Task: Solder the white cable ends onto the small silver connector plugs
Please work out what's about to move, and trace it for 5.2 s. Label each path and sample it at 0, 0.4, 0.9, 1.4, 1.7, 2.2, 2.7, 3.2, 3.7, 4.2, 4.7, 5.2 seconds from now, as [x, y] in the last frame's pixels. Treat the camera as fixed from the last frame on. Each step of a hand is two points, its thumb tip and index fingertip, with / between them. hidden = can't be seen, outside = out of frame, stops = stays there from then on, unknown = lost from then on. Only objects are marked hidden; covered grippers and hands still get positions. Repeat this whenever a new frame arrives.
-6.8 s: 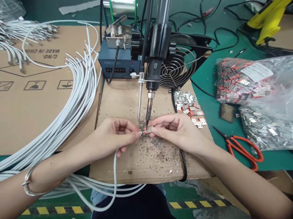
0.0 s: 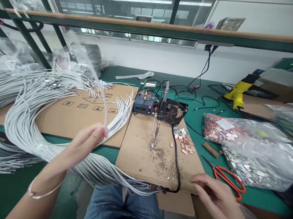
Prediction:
white cable: [105, 116] [145, 198] [150, 193] [150, 183] [150, 182] [152, 180] [147, 184] [140, 195] [136, 189] [145, 176] [148, 178] [150, 178]
orange-handled scissors: [224, 177] [224, 177] [224, 177] [224, 177] [224, 177] [224, 177] [224, 177] [224, 177] [224, 177] [224, 174] [171, 199] [172, 200]
left hand: [105, 129]/[105, 141] [142, 191]/[145, 194] [156, 193]/[149, 197] [148, 182]/[154, 186] [148, 181]/[154, 187] [153, 182]/[152, 188] [152, 182]/[144, 197] [153, 183]/[144, 199] [152, 175]/[147, 183] [148, 176]/[150, 174] [148, 180]/[152, 175] [150, 180]/[154, 177]
right hand: [189, 189]/[183, 185] [150, 191]/[147, 198] [153, 193]/[151, 189] [176, 170]/[175, 183] [152, 185]/[153, 184] [154, 177]/[156, 186] [147, 185]/[148, 183] [149, 182]/[152, 191] [177, 167]/[174, 172] [222, 181]/[222, 175] [174, 217]/[167, 190] [175, 211]/[168, 191]

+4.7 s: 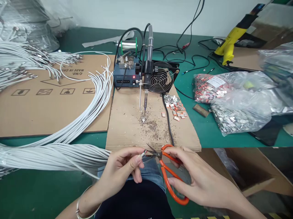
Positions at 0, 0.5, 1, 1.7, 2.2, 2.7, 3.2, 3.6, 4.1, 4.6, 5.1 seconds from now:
white cable: [141, 156] [143, 156] [141, 154] [120, 151] [119, 140] [122, 133] [121, 134] [121, 133] [122, 133] [122, 134] [120, 136]
silver and orange USB plug: [163, 114] [163, 114] [163, 114] [156, 115] [150, 116] [147, 113] stops
orange-handled scissors: [168, 166] [168, 167] [211, 130] stops
left hand: [142, 158]/[145, 152] [144, 157]/[147, 153] [141, 156]/[145, 151] [135, 135]/[139, 133] [141, 118]/[142, 121] [142, 116]/[144, 121] [142, 117]/[146, 119] [142, 116]/[145, 121] stops
right hand: [171, 179]/[163, 158] [172, 174]/[163, 160] [210, 134]/[208, 126] [166, 115]/[166, 118] [152, 118]/[150, 121] [144, 115]/[145, 116] [145, 115]/[146, 115] [145, 114]/[146, 114] [146, 114]/[145, 113] [146, 114]/[145, 113] [146, 116]/[144, 115]

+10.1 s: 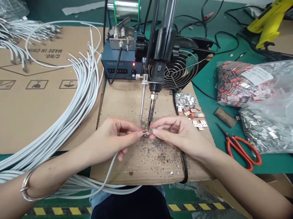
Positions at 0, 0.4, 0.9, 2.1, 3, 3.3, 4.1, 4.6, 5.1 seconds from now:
right hand: [151, 135]/[149, 131] [146, 140]/[146, 134] [145, 135]/[146, 134] [151, 134]/[149, 132] stops

